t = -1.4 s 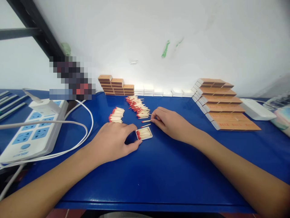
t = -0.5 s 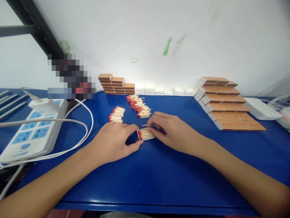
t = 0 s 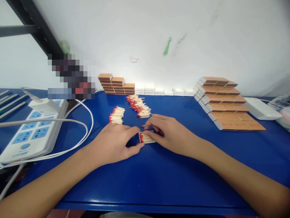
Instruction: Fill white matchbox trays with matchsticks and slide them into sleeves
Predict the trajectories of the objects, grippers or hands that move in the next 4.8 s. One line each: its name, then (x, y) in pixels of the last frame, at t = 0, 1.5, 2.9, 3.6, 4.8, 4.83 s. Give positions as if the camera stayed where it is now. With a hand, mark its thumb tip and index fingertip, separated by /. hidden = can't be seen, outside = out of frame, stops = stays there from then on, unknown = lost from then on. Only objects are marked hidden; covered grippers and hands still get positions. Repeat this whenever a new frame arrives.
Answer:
white matchbox tray: (147, 138) (159, 124) (173, 112) (170, 116) (171, 112) (171, 111)
orange matchbox sleeve: (105, 76) (105, 72) (155, 124) (154, 118) (162, 114) (162, 114)
left hand: (140, 142)/(138, 135) (119, 92)/(117, 85) (155, 132)/(150, 122) (153, 125)/(150, 113) (160, 126)/(156, 108) (160, 126)/(156, 108)
right hand: (148, 132)/(146, 132) (164, 129)/(164, 122) (176, 118)/(181, 112) (172, 124)/(178, 116) (173, 117)/(168, 106) (173, 116)/(167, 105)

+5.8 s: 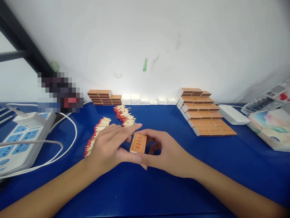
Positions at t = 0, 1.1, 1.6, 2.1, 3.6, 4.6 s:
orange matchbox sleeve: (138, 144) (217, 92) (216, 92) hidden hidden (203, 92)
white matchbox tray: (135, 98) (135, 98) (135, 98) (135, 98) (135, 98) (126, 126)
left hand: (146, 157)/(141, 127) (143, 153)/(137, 134) (140, 147)/(137, 137) (137, 143)/(137, 139) (145, 163)/(143, 159) (125, 133)/(121, 118)
right hand: (133, 160)/(130, 144) (204, 93)/(212, 95) (205, 95)/(211, 93) unknown

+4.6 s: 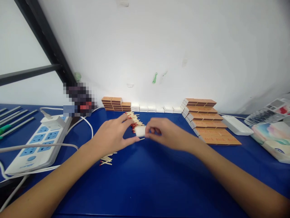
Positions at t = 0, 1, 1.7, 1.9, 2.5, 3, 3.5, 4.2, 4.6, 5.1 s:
white matchbox tray: (141, 131) (137, 148) (137, 147) (138, 149) (135, 148) (134, 146) (135, 144) (136, 145) (135, 144) (134, 149)
red-tipped matchstick: (141, 139) (141, 137) (138, 151) (136, 151) (136, 151) (136, 151) hidden hidden hidden hidden
red-tipped matchstick: hidden hidden hidden hidden (138, 135) (139, 137) (137, 146) hidden hidden hidden
red-tipped matchstick: hidden hidden hidden hidden hidden hidden (139, 134) (140, 135) (146, 147) (143, 140)
left hand: (137, 138)/(133, 123) (133, 156)/(131, 146) (133, 151)/(130, 147) (134, 155)/(132, 147) (132, 154)/(128, 147) (131, 152)/(127, 145) (131, 149)/(128, 143) (131, 149)/(129, 144) (131, 148)/(129, 143) (131, 153)/(127, 148)
right hand: (148, 132)/(148, 135) (146, 136)/(147, 138) (142, 143)/(141, 145) (143, 135)/(140, 135) (143, 136)/(145, 137) (144, 136)/(145, 138) (141, 143)/(143, 145) (143, 134)/(145, 136) (146, 136)/(147, 136) (144, 139)/(147, 142)

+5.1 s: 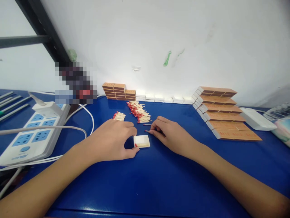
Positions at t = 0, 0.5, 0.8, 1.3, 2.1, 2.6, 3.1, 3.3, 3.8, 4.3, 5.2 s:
white matchbox tray: (141, 142) (142, 138) (141, 136) (143, 139) (143, 140) (141, 136) (141, 136) (141, 137) (142, 137) (144, 138) (142, 136)
red-tipped matchstick: (148, 125) (147, 127) (143, 130) hidden hidden hidden hidden hidden hidden hidden hidden
red-tipped matchstick: hidden hidden hidden hidden hidden hidden hidden hidden (146, 125) (145, 124) (141, 134)
left hand: (136, 146)/(132, 140) (136, 142)/(132, 137) (135, 140)/(130, 136) (136, 143)/(133, 138) (135, 143)/(132, 139) (135, 139)/(130, 137) (135, 140)/(130, 137) (135, 140)/(130, 138) (136, 141)/(131, 137) (137, 143)/(133, 139) (137, 140)/(132, 136)
right hand: (151, 131)/(153, 133) (150, 126)/(152, 128) (147, 129)/(148, 131) (148, 124)/(145, 122) (149, 127)/(150, 128) (152, 125)/(153, 127) (150, 127)/(152, 129) (151, 127)/(153, 129) (151, 131)/(152, 134) (150, 127)/(151, 128) (147, 132)/(147, 134)

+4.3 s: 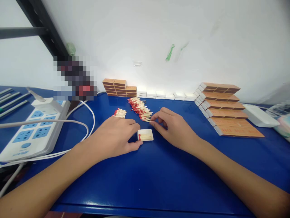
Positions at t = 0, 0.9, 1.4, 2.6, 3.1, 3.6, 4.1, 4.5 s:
red-tipped matchstick: (147, 121) (143, 131) hidden hidden hidden hidden hidden hidden
red-tipped matchstick: hidden hidden (147, 122) (143, 130) hidden hidden hidden hidden
right hand: (152, 124)/(152, 125) (149, 129)/(149, 131) (152, 121)/(152, 123) (149, 125)/(150, 127) (150, 121)/(149, 122) (152, 120)/(152, 121) (150, 123)/(147, 122) (152, 120)/(153, 120)

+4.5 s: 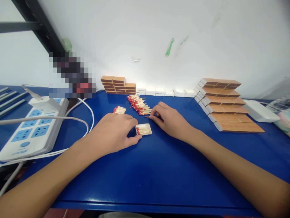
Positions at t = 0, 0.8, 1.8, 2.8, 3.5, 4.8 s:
red-tipped matchstick: (148, 117) (142, 129) hidden hidden hidden hidden
red-tipped matchstick: hidden hidden (146, 118) (143, 129) hidden hidden
right hand: (152, 117)/(152, 117) (146, 126)/(147, 128) (151, 117)/(152, 119) (148, 126)/(149, 128) (150, 117)/(151, 118) (151, 116)/(150, 116)

